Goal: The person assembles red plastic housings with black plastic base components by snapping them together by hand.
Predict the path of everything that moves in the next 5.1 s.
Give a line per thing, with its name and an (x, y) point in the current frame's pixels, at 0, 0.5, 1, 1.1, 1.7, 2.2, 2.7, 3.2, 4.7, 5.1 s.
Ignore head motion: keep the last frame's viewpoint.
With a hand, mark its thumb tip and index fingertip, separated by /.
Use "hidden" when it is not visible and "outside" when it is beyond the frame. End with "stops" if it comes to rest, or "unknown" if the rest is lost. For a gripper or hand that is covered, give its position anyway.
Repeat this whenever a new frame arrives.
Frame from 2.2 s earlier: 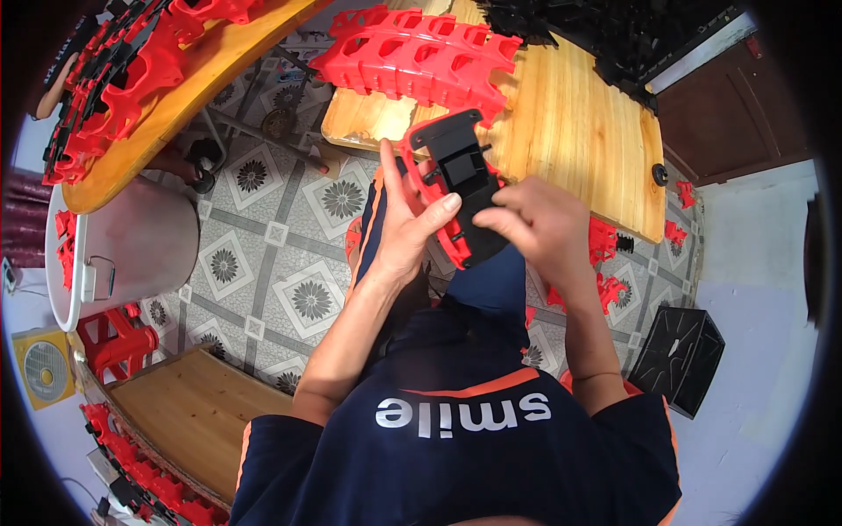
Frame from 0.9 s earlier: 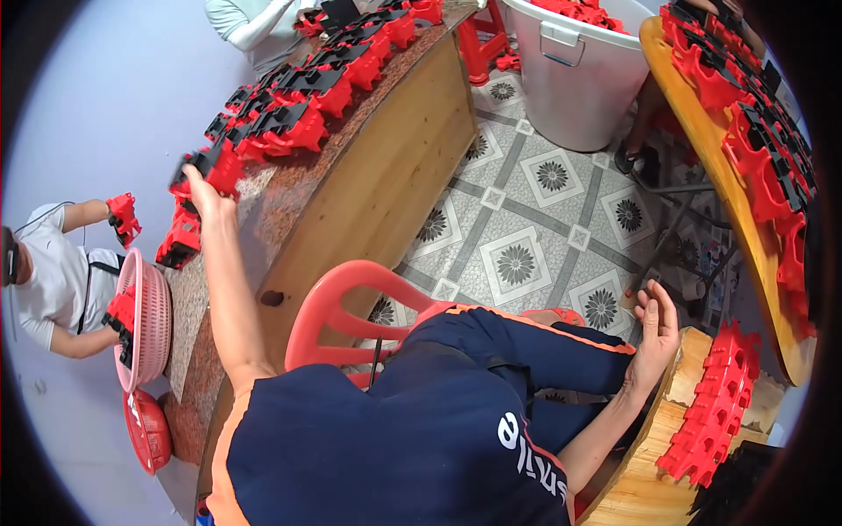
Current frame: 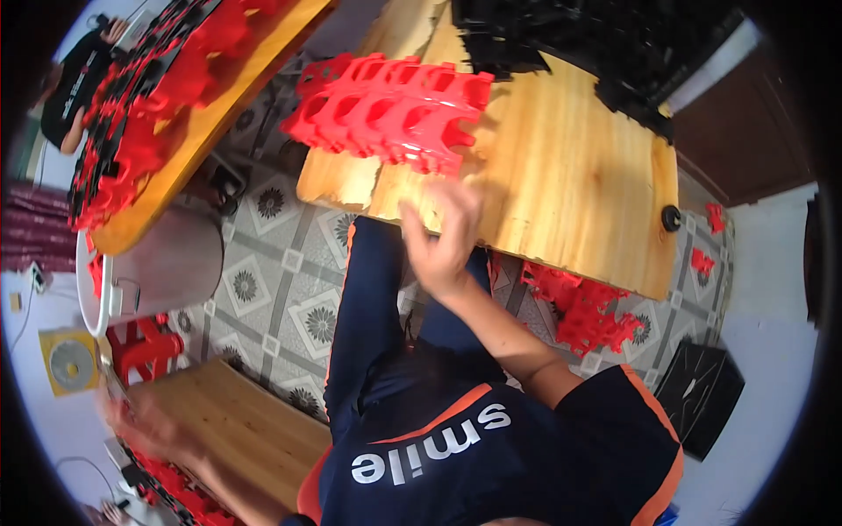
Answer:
red plastic housing: (441, 118) (582, 165) (502, 212) (493, 212) (483, 217) (451, 209) (392, 227) (127, 382) hidden hidden
black plastic base: hidden (539, 59) (510, 61) (501, 64) (514, 221) (486, 220) (408, 282) (96, 394) hidden hidden
red plastic housing: (399, 113) (399, 113) (399, 113) (399, 113) (399, 113) (399, 113) (399, 113) (399, 113) (482, 121) (548, 139)
left hand: (143, 391)/(120, 389) (485, 176)/(483, 114) (494, 247)/(459, 173) (477, 241)/(456, 176) (476, 193)/(472, 160) (483, 237)/(460, 157) (438, 334)/(364, 199) (161, 401)/(104, 401) (394, 182)/(375, 132) (500, 165)/(442, 88)
right hand: (406, 205)/(430, 186) (563, 218)/(572, 204) (511, 46)/(525, 48) (507, 54)/(520, 55) (518, 267)/(526, 233) (505, 221)/(534, 176) (450, 224)/(445, 136) (197, 278)/(188, 173) (468, 152)/(493, 128) (540, 210)/(554, 194)

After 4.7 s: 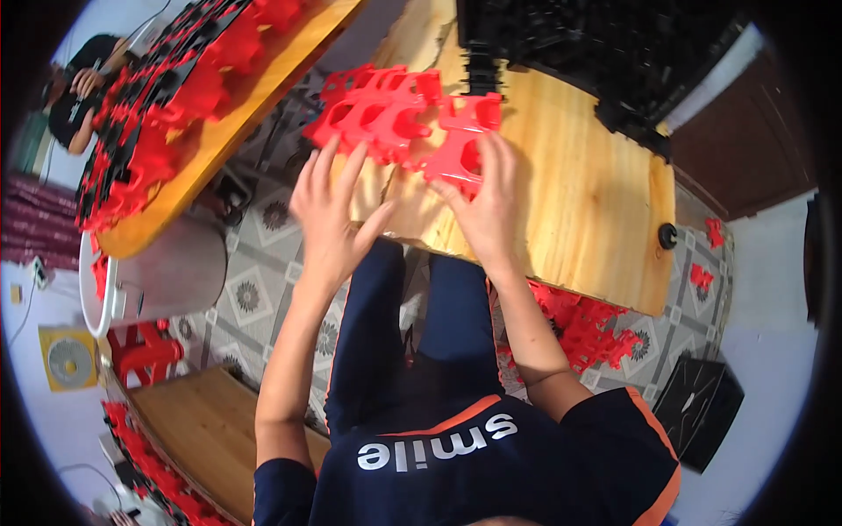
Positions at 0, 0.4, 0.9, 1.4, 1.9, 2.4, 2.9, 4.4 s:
red plastic housing: (464, 142) (528, 161) (503, 211) (456, 246) (443, 237) (413, 256) (407, 252) outside
black plastic base: (482, 72) (482, 72) (478, 80) (551, 162) (529, 179) (407, 261) (422, 272) outside
left hand: (380, 207)/(360, 159) (481, 186)/(423, 113) (470, 211)/(448, 187) (417, 222)/(433, 215) (373, 209)/(397, 191) (363, 217)/(380, 186) (413, 264)/(362, 168) outside
right hand: (451, 173)/(475, 149) (523, 228)/(536, 211) (477, 104)/(482, 79) (602, 182)/(595, 190) (541, 208)/(537, 186) (437, 299)/(419, 276) (420, 214)/(436, 181) (306, 259)/(298, 253)

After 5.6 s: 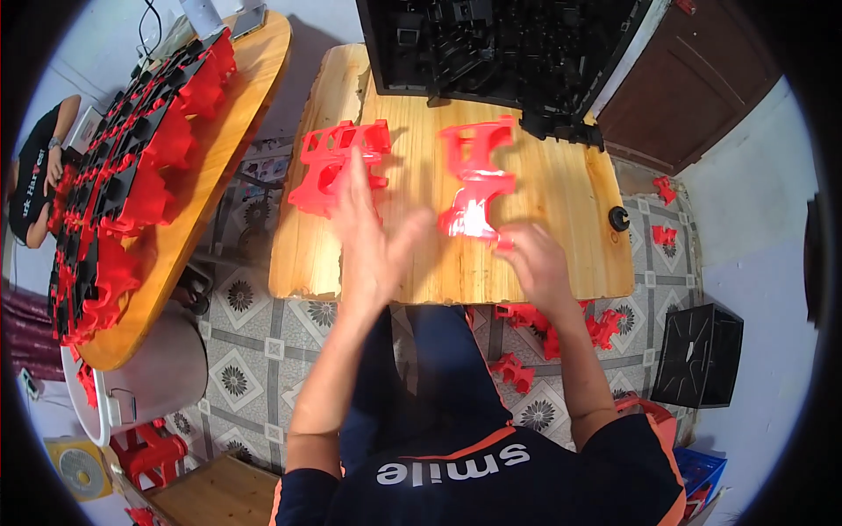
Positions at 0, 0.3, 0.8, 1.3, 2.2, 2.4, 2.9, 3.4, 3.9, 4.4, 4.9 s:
red plastic housing: (476, 179) (440, 248) (406, 303) (407, 285) (405, 294) (408, 302) (391, 281) (159, 491) outside outside outside
black plastic base: hidden hidden (433, 164) (445, 180) (420, 269) (418, 268) (424, 288) (126, 450) outside hidden outside
black plastic base: hidden hidden (483, 176) (446, 185) stops
left hand: (420, 207)/(361, 156) (440, 262)/(383, 213) (377, 321)/(374, 268) (393, 300)/(369, 259) (418, 302)/(360, 248) (416, 301)/(364, 252) (444, 350)/(369, 257) (172, 462)/(124, 506) unknown
right hand: (493, 250)/(497, 234) (479, 83)/(482, 82) (503, 187)/(504, 186) (503, 173)/(487, 143) (439, 301)/(466, 290) (430, 311)/(459, 303) (411, 265)/(411, 222) (250, 340)/(226, 281) (271, 340)/(265, 339) (280, 328)/(274, 328) (293, 332)/(286, 332)

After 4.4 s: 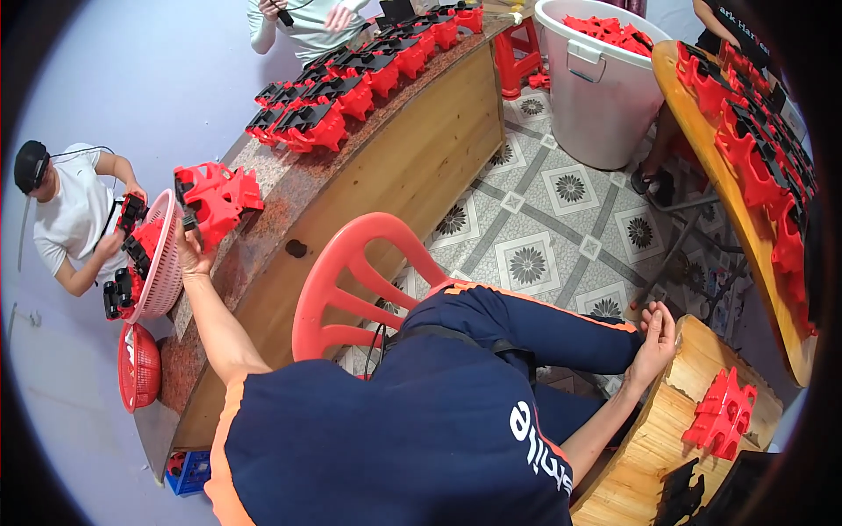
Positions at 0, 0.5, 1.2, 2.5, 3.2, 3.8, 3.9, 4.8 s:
red plastic housing: (221, 197) (237, 185) (242, 182) hidden hidden hidden hidden hidden
black plastic base: (185, 204) (232, 200) hidden hidden hidden hidden hidden hidden
red plastic housing: (717, 427) (717, 427) (717, 427) (717, 427) (713, 491) (660, 433) (658, 424) (652, 421)
black plastic base: (676, 492) (676, 492) (676, 492) (676, 492) (676, 492) (666, 496) (666, 497) (672, 441)
red plastic housing: (726, 397) (726, 397) (726, 397) (726, 397) (729, 420) stops
left hand: (179, 214)/(200, 195) (268, 136)/(286, 145) (261, 183)/(228, 174) (451, 16)/outside (711, 429)/(729, 427) (674, 423)/(696, 407) (670, 413)/(693, 390) (664, 422)/(703, 387)
right hand: (661, 310)/(658, 300) (649, 315)/(648, 305) (635, 315)/(635, 306) (660, 356)/(675, 356) (686, 507)/(695, 509) (666, 517)/(677, 518) (661, 518)/(669, 522) (658, 445)/(655, 466)

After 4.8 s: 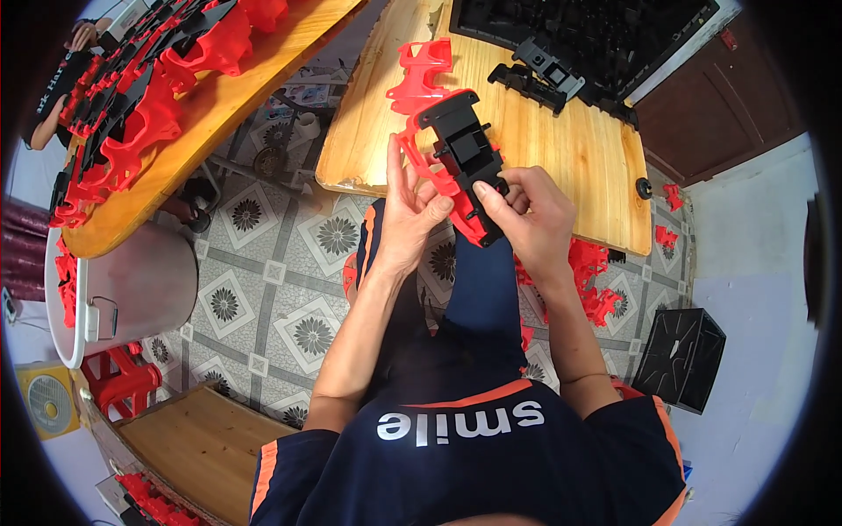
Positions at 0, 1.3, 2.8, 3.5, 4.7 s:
red plastic housing: (441, 178) (282, 151) (234, 95) (234, 95) (104, 174)
black plastic base: (467, 158) (321, 207) (160, 92) (160, 92) (67, 176)
red and black assembled unit: hidden (43, 228) (73, 139) (30, 185) (30, 185)
left hand: (454, 197)/(397, 134) (322, 268)/(186, 230) (55, 141)/(62, 142) (97, 147)/(58, 125) (47, 213)/(37, 227)
right hand: (481, 191)/(506, 182) (308, 209)/(300, 50) (68, 129)/(62, 130) (130, 57)/(105, 38) (98, 185)/(71, 171)

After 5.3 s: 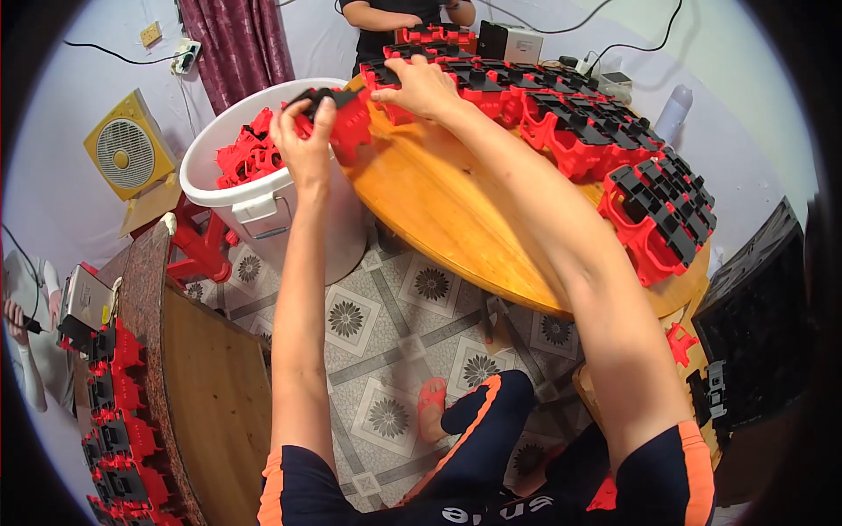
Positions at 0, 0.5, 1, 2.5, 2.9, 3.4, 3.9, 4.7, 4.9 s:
red plastic housing: (342, 129) (381, 87) hidden hidden hidden hidden hidden hidden hidden
black plastic base: (324, 100) (382, 59) hidden hidden hidden hidden hidden hidden hidden
red plastic housing: (680, 343) (680, 343) (680, 343) (680, 343) (680, 343) (680, 343) (680, 343) (654, 374) (652, 387)
red and black assembled unit: (647, 230) (647, 230) (650, 227) (548, 155) (540, 145) (573, 159) hidden hidden hidden
red and black assembled unit: (671, 208) (671, 208) (671, 208) (671, 208) (674, 199) (545, 229) (456, 154) hidden hidden
left hand: (328, 104)/(308, 104) (371, 51)/(355, 50) (500, 121)/(467, 85) (572, 223)/(567, 152) (544, 168)/(530, 117) (605, 313)/(562, 227) (484, 142)/(456, 115) (655, 376)/(649, 330) (646, 386)/(642, 351)
right hand: (380, 91)/(390, 66) (442, 119)/(440, 90) (691, 255)/(708, 218) (567, 180)/(585, 157) (690, 206)/(720, 195) (574, 295)/(611, 238) (565, 433)/(573, 423) (710, 376)/(719, 379) (684, 380)/(701, 376)

